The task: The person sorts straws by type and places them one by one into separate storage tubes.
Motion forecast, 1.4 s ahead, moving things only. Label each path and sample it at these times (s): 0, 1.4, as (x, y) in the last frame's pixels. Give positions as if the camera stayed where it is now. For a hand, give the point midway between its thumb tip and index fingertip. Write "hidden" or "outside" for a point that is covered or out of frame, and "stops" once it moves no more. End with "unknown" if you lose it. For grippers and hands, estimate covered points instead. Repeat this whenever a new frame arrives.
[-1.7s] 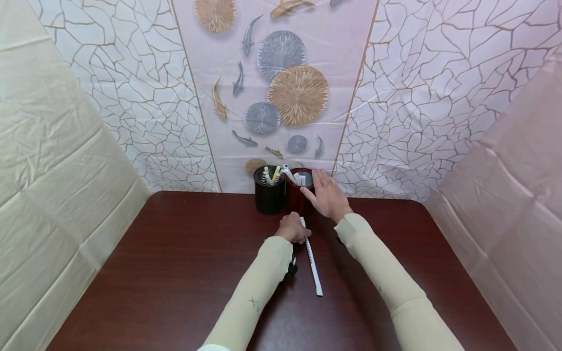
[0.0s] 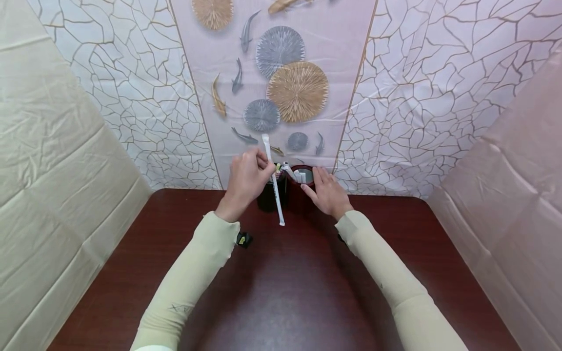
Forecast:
white paper-wrapped straw: (274, 180) (292, 133)
left hand: (275, 163) (294, 122)

